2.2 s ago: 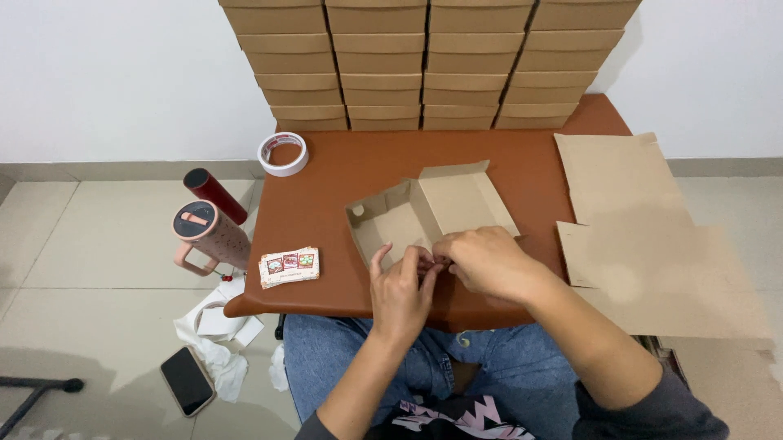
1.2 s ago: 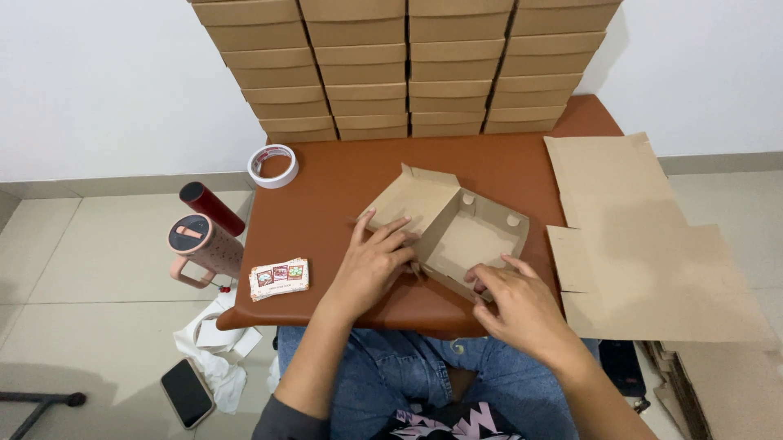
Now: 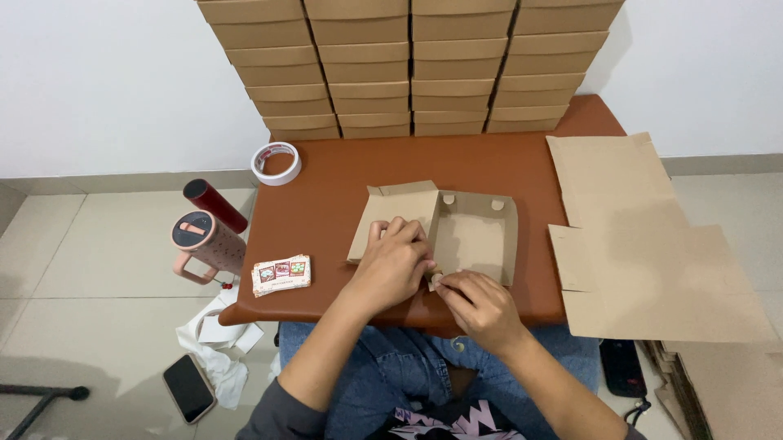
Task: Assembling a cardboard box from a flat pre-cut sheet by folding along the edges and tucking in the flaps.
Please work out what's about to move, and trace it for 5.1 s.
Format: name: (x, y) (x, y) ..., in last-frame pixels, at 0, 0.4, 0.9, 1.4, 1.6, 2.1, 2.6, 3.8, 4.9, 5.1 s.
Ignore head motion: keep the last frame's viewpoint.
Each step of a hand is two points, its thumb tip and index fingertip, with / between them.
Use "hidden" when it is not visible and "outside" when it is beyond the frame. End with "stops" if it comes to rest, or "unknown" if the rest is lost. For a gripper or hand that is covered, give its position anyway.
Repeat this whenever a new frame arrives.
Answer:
left hand: (428, 265)/(424, 263) (434, 262)/(429, 262) (435, 262)/(431, 264) (435, 258)/(433, 262) (428, 261)/(433, 265) (429, 280)/(430, 268) (431, 285)/(427, 272) (388, 321)/(380, 309) (385, 309)/(386, 308) (383, 304)/(384, 306)
right hand: (442, 285)/(442, 289) (441, 282)/(446, 291) (440, 277)/(444, 287) (436, 276)/(444, 285) (441, 279)/(446, 286) (449, 268)/(443, 265) (443, 267)/(435, 268) (413, 313)/(406, 284) (397, 320)/(398, 325) (395, 316)/(397, 322)

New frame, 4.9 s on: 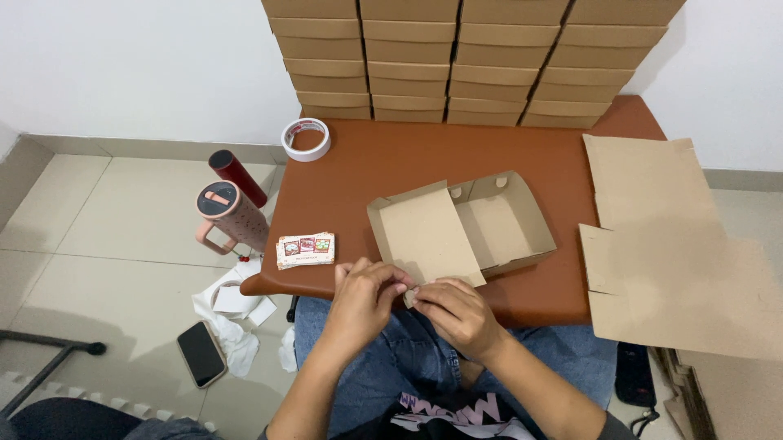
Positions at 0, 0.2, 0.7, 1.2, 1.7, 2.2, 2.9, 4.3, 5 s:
brown cardboard box with hinged lid: (458, 232) (457, 232) (455, 228) (454, 227) (453, 219) stops
left hand: (405, 290)/(406, 289) (403, 286)/(404, 287) (408, 298)/(405, 288) (405, 299)/(398, 274) (408, 300)/(407, 280) (413, 298)/(407, 288) (430, 300)/(424, 296) (514, 268)/(513, 272) (515, 277)/(510, 289)
right hand: (418, 302)/(418, 307) (416, 298)/(417, 304) (413, 285)/(419, 297) (419, 278)/(413, 274) (426, 277)/(413, 287) (421, 282)/(410, 279) (449, 292)/(440, 295) (531, 274)/(528, 266) (532, 273)/(528, 279)

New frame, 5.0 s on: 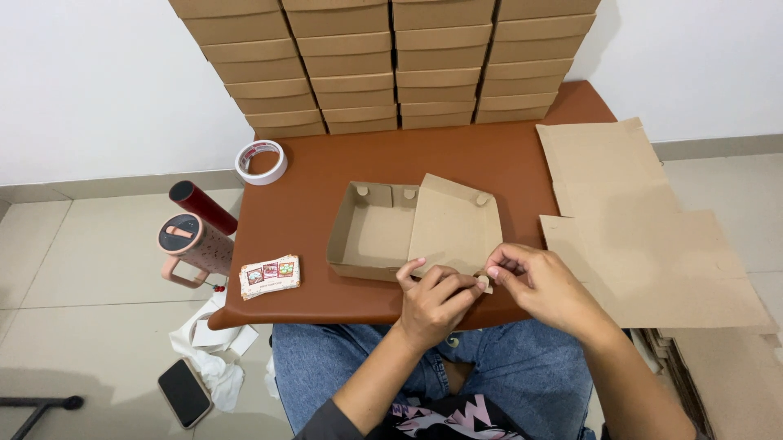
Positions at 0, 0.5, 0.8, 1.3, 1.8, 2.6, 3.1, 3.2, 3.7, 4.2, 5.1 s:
brown cardboard box with hinged lid: (416, 231) (414, 228) (415, 231) (411, 232) (410, 233) (423, 235) (429, 220) (428, 216) (423, 205) stops
small printed card: (270, 275) (270, 275) (270, 275) (270, 275) (270, 275) (270, 275) (270, 275) (270, 275) (270, 275) (269, 270) (378, 261)
left hand: (479, 282)/(476, 295) (477, 284)/(471, 297) (470, 279)/(463, 296) (473, 297)/(468, 278) (470, 290)/(462, 289) (406, 327)/(405, 315) (394, 289)/(404, 272) (398, 286)/(405, 271) (284, 305)/(238, 250) (274, 289)/(253, 254) (350, 274)/(340, 244)
right hand: (497, 275)/(494, 282) (488, 273)/(485, 281) (491, 280)/(488, 289) (484, 280)/(484, 283) (479, 272)/(478, 274) (518, 206)/(506, 183) (477, 287)/(472, 278) (478, 284)/(471, 275) (305, 307)/(295, 264) (285, 287)/(283, 254) (413, 268)/(411, 252)

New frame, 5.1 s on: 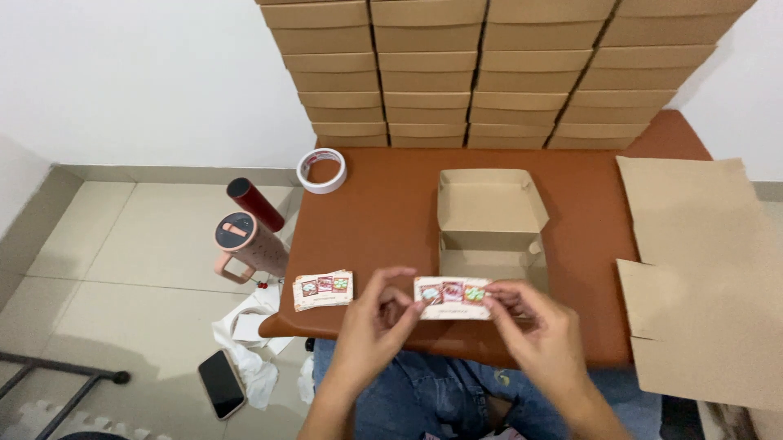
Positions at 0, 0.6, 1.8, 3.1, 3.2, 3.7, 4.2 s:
brown cardboard box with hinged lid: (492, 232) (492, 232) (499, 235) (508, 271) (507, 272) (506, 272) (523, 252)
small printed card: (453, 297) (492, 260) (491, 263) hidden hidden hidden hidden
left hand: (421, 307)/(413, 274) (467, 257)/(472, 258) (438, 227)/(441, 200) (453, 310)/(461, 289) (454, 310)/(460, 291) (469, 315)/(458, 297) (477, 294)/(465, 264)
right hand: (490, 310)/(490, 292) (515, 259)/(513, 261) (564, 231)/(567, 194) (574, 318)/(564, 289) (571, 318)/(562, 291) (563, 321)/(562, 297) (560, 318)/(582, 284)

